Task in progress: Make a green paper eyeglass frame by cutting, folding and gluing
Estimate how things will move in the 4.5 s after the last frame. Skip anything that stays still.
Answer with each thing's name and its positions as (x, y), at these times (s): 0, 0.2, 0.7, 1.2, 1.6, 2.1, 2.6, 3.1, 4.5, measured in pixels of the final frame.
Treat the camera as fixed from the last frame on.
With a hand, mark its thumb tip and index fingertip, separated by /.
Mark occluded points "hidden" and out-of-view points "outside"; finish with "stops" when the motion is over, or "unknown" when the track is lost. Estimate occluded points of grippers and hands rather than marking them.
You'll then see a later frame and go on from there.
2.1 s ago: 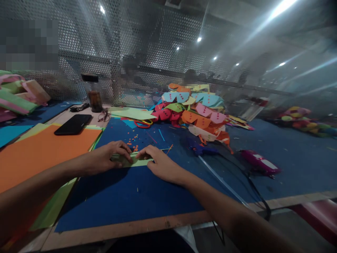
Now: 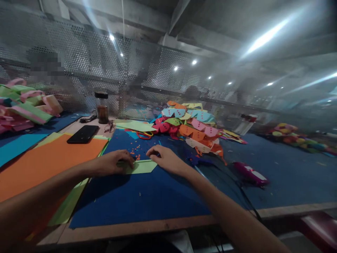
light green folded paper eyeglass frame: (139, 167) (138, 167) (137, 167) (135, 171) (134, 167) (134, 167) (134, 167) (123, 138) (125, 132)
red and yellow handled scissors: (144, 134) (144, 134) (144, 134) (144, 134) (144, 134) (143, 134) (151, 136) (155, 145) (147, 158)
left hand: (124, 171)/(133, 169) (125, 172)/(133, 167) (129, 166)/(136, 159) (129, 162)/(130, 165) (128, 160)/(127, 164) (127, 160)/(127, 164) (127, 161)/(127, 163) (118, 138)/(114, 142) (118, 133)/(116, 137)
right hand: (152, 156)/(146, 156) (147, 157)/(145, 158) (144, 162)/(144, 160) (142, 164)/(142, 163) (148, 140)/(147, 144) (144, 136)/(145, 132) (150, 139)/(151, 138) (152, 156)/(151, 154) (148, 167)/(153, 165)

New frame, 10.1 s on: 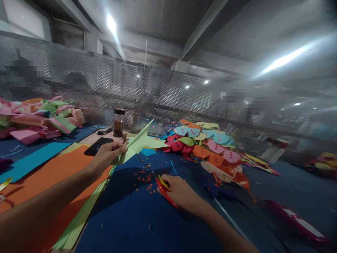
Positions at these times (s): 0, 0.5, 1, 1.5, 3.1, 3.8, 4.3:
light green folded paper eyeglass frame: (134, 146) (138, 150) (139, 157) (141, 170) (139, 176) (138, 178) (136, 186)
red and yellow handled scissors: (159, 181) (163, 163) (159, 155) stops
left hand: (131, 150)/(124, 151) (133, 153)/(128, 155) (135, 158)/(130, 159) (140, 169)/(135, 169) unknown
right hand: (160, 189)/(166, 191) (161, 165)/(166, 165) (155, 150)/(156, 146) (153, 177)/(149, 168) (147, 182)/(147, 182) (145, 181)/(148, 185) (142, 190)/(144, 191)

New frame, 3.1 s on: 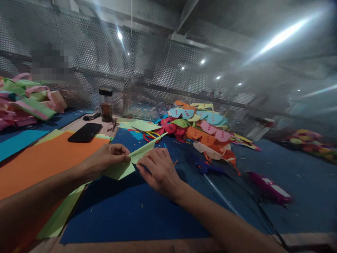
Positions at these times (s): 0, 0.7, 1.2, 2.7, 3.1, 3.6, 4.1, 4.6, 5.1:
light green folded paper eyeglass frame: (131, 160) (130, 162) (129, 169) (130, 171) stops
right hand: (139, 165)/(139, 165) (137, 164)/(140, 167) (135, 172)/(138, 173) (138, 170)/(140, 173) (138, 169)/(141, 173) (138, 170)/(141, 173) (138, 171)/(140, 173) (138, 171)/(140, 172) (136, 172)/(133, 171)

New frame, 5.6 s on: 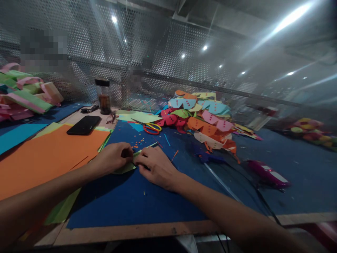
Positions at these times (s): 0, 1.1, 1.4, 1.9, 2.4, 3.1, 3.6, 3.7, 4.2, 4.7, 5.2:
right hand: (140, 165)/(136, 164) (143, 165)/(134, 163) (143, 164)/(134, 163) (145, 164)/(138, 166) (147, 163)/(140, 166) (146, 164)/(139, 168) (147, 164)/(140, 167) (147, 164)/(139, 165) (144, 164)/(134, 162) (145, 163)/(139, 166) (145, 158)/(139, 159)

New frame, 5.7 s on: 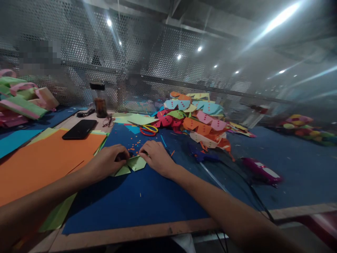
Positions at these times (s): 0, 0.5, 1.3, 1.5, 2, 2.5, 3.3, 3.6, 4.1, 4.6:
light green folded paper eyeglass frame: (130, 164) (130, 164) (132, 164) (132, 164) (136, 162) (140, 160) (141, 162) (141, 164) stops
left hand: (126, 160)/(128, 160) (127, 160)/(128, 160) (130, 156)/(130, 156) (130, 156)/(130, 155) (129, 154)/(130, 155) (135, 167)/(137, 165) stops
right hand: (140, 154)/(140, 154) (141, 156)/(141, 155) (137, 156)/(140, 157) (138, 155)/(140, 157) (141, 153)/(141, 156) (146, 152)/(145, 155) (146, 154)/(146, 158) (147, 156)/(145, 159) (145, 157)/(142, 158) (142, 159)/(139, 160)

